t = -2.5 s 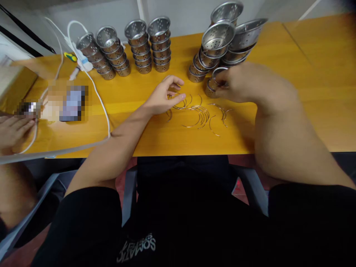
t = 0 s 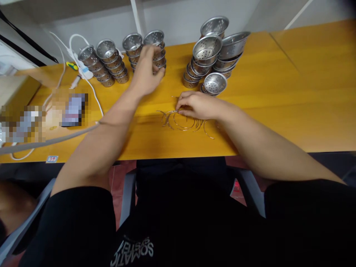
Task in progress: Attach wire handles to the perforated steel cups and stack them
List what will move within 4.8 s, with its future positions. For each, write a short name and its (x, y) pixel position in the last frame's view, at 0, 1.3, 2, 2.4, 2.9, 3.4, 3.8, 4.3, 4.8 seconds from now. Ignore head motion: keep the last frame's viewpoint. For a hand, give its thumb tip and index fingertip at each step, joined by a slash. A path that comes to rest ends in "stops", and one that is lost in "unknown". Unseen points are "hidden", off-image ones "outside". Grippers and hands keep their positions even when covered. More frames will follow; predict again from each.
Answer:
perforated steel cup: (154, 39) (161, 58) (152, 85) (149, 83) (159, 85) (160, 84) (161, 85) (160, 85) (165, 89)
perforated steel cup: (159, 48) (168, 64) hidden hidden hidden hidden hidden hidden (146, 89)
curved wire handle: hidden hidden hidden hidden hidden hidden hidden (178, 98) (178, 82)
left hand: (164, 75)/(164, 53) (178, 81)/(169, 71) (156, 98)/(148, 80) (157, 92)/(146, 75) (172, 99)/(159, 75) (170, 95)/(161, 68) (170, 100)/(160, 72) (172, 100)/(160, 72) (175, 102)/(165, 78)
right hand: (179, 113)/(177, 114) (177, 112)/(174, 108) (183, 104)/(175, 105) (180, 103)/(178, 101) (186, 110)/(184, 111) (183, 112)/(184, 112) (181, 108)/(173, 107) (173, 103)/(173, 102) (171, 85)/(172, 81)

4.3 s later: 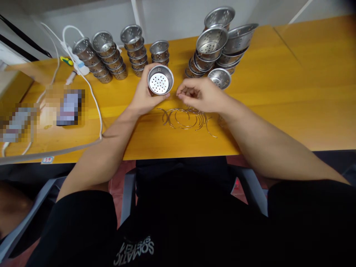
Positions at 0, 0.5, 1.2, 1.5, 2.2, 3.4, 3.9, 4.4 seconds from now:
perforated steel cup: (160, 81) (165, 85) (171, 89) (168, 87) (169, 89) (167, 86) (174, 88) (222, 72)
curved wire handle: (179, 95) (179, 78) (177, 79) (174, 83) (174, 89) hidden hidden hidden
left hand: (172, 97)/(160, 67) (175, 99)/(165, 74) (181, 105)/(171, 79) (175, 101)/(171, 80) (174, 103)/(173, 81) (177, 100)/(169, 72) (177, 109)/(173, 77) (171, 95)/(169, 76)
right hand: (173, 100)/(173, 99) (172, 81)/(172, 77) (170, 80)/(172, 81) (170, 85)/(176, 87) (168, 96)/(179, 90) (173, 102)/(165, 92) (180, 103)/(178, 103) (228, 92)/(227, 86)

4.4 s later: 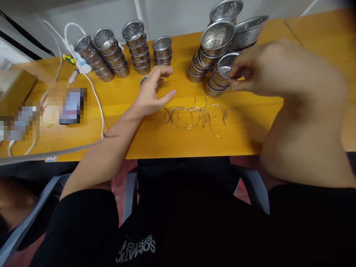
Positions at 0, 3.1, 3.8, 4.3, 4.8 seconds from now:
perforated steel cup: (227, 68) (227, 70) (224, 76) (226, 73) (225, 71)
perforated steel cup: (144, 80) (154, 85) (157, 83) stops
left hand: (173, 93)/(171, 73) (159, 97)/(154, 70) (163, 96)/(156, 65) stops
right hand: (233, 90)/(233, 83) (234, 56)/(220, 62) (206, 80)/(211, 83) (233, 65)/(224, 63) (238, 67)/(228, 69)

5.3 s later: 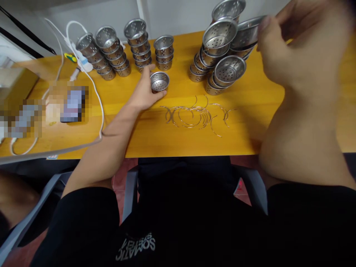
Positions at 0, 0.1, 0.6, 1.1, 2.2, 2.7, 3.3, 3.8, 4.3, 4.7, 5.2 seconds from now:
perforated steel cup: (159, 82) (160, 82) (160, 81) (160, 82) (162, 76) (159, 79) (160, 78) (170, 85) (179, 90) (180, 90) (174, 88)
curved wire handle: hidden hidden hidden hidden (184, 84) (180, 85) (182, 86) (185, 80) (183, 81) (183, 82) (180, 92)
left hand: (164, 93)/(157, 67) (163, 93)/(157, 66) (163, 95)/(157, 66) (167, 92)/(157, 65) (172, 89)/(162, 66) (175, 92)/(161, 68) (174, 90)/(161, 67) (180, 102)/(169, 72) (188, 114)/(179, 78) (188, 111)/(181, 79) (185, 104)/(178, 79)
right hand: (252, 36)/(254, 50) (222, 69)/(234, 76) (203, 113)/(202, 113) (193, 109)/(192, 109) (173, 85)/(175, 82) (172, 86)/(173, 81) (174, 84)/(177, 83) (182, 80)/(187, 82) (176, 81)/(185, 82) (174, 81)/(181, 81) (174, 99)/(186, 87)

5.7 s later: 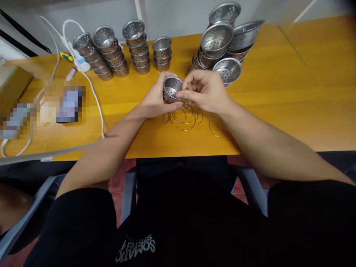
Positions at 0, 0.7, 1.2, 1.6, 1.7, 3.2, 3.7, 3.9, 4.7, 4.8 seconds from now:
perforated steel cup: (172, 89) (170, 88) (170, 85) (176, 83) (188, 72) (233, 62) stops
perforated steel cup: (162, 45) (162, 45) (162, 45) (162, 45) (162, 45) (162, 45) (162, 45) (165, 44) (157, 69) (152, 72)
short stack of steel cups: (162, 62) (162, 62) (162, 62) (162, 62) (162, 62) (162, 62) (162, 62) (166, 60) (160, 86) (156, 90)
left hand: (182, 105)/(175, 79) (178, 106)/(174, 76) (181, 100)/(172, 71) (182, 97)/(172, 67) (179, 96)/(170, 69) (175, 108)/(174, 95) (165, 85)/(170, 58) (151, 78)/(160, 39) (164, 78)/(156, 65) (163, 80)/(157, 64)
right hand: (172, 102)/(184, 90) (172, 96)/(178, 85) (173, 103)/(171, 94) (179, 99)/(179, 90) (192, 92)/(193, 83) unknown

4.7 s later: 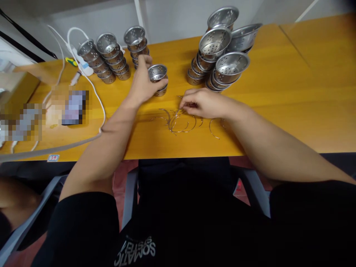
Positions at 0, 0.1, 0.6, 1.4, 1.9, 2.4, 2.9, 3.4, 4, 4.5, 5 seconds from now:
perforated steel cup: (157, 73) (153, 75) (150, 70) (170, 85) (168, 85) (172, 84) (170, 87) (171, 83) stops
short stack of steel cups: (161, 89) (157, 92) (146, 80) stops
curved wire handle: hidden hidden hidden (179, 109) (179, 108) (180, 108) (181, 109) (182, 105) (186, 86) (187, 85) (184, 85)
left hand: (165, 81)/(157, 68) (164, 82)/(158, 67) (164, 76)/(157, 60) (179, 101)/(170, 73) (179, 99)/(168, 77) (178, 98)/(171, 75) (178, 104)/(172, 80) (181, 97)/(171, 73) (181, 95)/(172, 71) (183, 94)/(171, 74) (179, 97)/(172, 76)
right hand: (183, 110)/(181, 112) (181, 110)/(181, 112) (180, 107)/(179, 110) (180, 108)/(178, 111) (181, 108)/(180, 108) (181, 110)/(181, 109) (180, 112)/(181, 111) (182, 111)/(184, 108) (179, 95)/(188, 92) (185, 88)/(182, 86) (184, 88)/(184, 88)

